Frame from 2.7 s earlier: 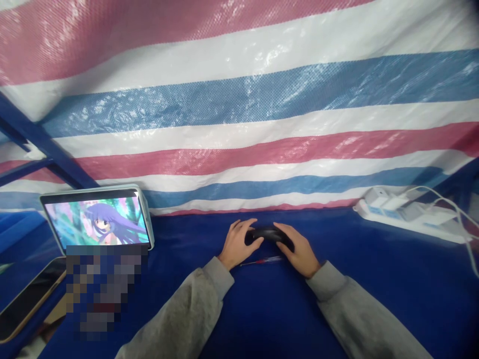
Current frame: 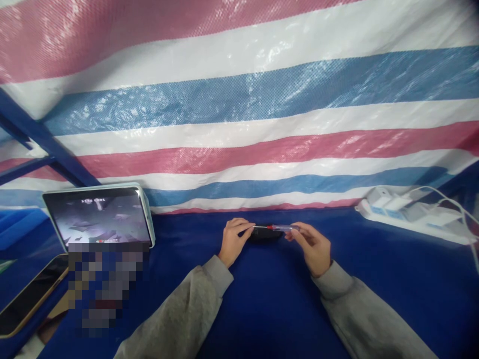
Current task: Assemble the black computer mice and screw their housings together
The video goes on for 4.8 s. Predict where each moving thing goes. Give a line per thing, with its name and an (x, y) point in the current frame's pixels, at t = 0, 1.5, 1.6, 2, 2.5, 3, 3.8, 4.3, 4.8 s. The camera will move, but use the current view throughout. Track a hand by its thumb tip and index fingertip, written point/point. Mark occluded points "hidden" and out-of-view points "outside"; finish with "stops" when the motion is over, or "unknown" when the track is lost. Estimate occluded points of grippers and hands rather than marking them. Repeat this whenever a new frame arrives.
black computer mouse: (263, 235) (270, 234) (270, 234) (269, 234) (271, 235) stops
small screwdriver with red and clear handle: (272, 227) (288, 213) (288, 213) (287, 217) (288, 220) stops
left hand: (253, 226)/(257, 226) (266, 244)/(271, 230) stops
right hand: (294, 230)/(292, 226) (292, 202)/(294, 206) (291, 203)/(292, 207) (288, 207)/(291, 213) (290, 213)/(288, 214) (290, 209)/(285, 209) stops

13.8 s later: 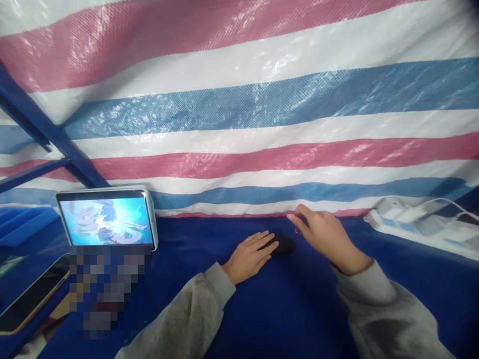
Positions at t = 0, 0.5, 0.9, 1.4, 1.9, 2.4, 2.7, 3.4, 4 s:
small screwdriver with red and clear handle: (297, 230) (299, 233) (296, 231) (296, 231) (297, 230) (297, 230) (300, 230) (274, 272) (271, 268)
left hand: (270, 256)/(280, 244) (270, 256)/(281, 246) (271, 256)/(280, 245) (271, 257)/(280, 245) (270, 256)/(281, 245) (271, 256)/(280, 244) (270, 257)/(278, 241) (265, 241)/(270, 232) (266, 237)/(270, 231)
right hand: (292, 216)/(297, 220) (294, 216)/(297, 222) (289, 218)/(295, 222) (289, 220)/(294, 221) (294, 216)/(293, 217) (296, 216)/(292, 214) (299, 217)/(298, 224) (283, 271)/(278, 268) (275, 249)/(274, 231)

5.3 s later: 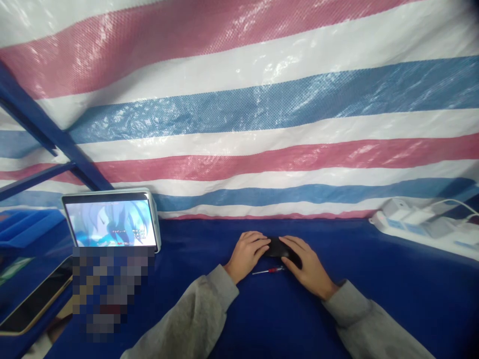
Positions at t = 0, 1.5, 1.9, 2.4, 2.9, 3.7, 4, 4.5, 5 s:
left hand: (270, 247)/(273, 242) (268, 248)/(271, 248) (269, 247)/(271, 248) (268, 248)/(271, 246) (269, 247)/(271, 247) (268, 247)/(271, 247) (268, 247)/(271, 246) (268, 246)/(271, 248) (273, 259)/(276, 244)

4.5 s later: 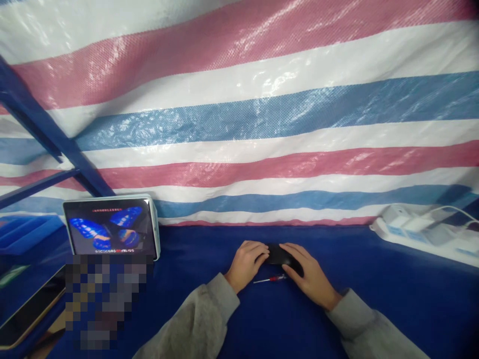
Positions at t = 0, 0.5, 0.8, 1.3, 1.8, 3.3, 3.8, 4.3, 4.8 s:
small screwdriver with red and clear handle: (275, 278) (275, 278) (275, 278) (275, 278) (276, 277) (296, 233) (295, 237) (298, 237) (300, 241)
left hand: (269, 253)/(272, 255) (275, 267)/(277, 251) (272, 256)/(272, 246) (271, 256)/(275, 244) (270, 253)/(273, 242) (278, 265)/(281, 250) (277, 265)/(281, 250) (278, 269)/(284, 253) (278, 270)/(283, 253)
right hand: (284, 265)/(279, 247) (285, 264)/(279, 247) (288, 263)/(281, 245) (289, 256)/(285, 247) (295, 286)/(287, 278) (293, 223)/(298, 231) (296, 230)/(295, 234) (298, 229)/(296, 231) (301, 232)/(287, 231)

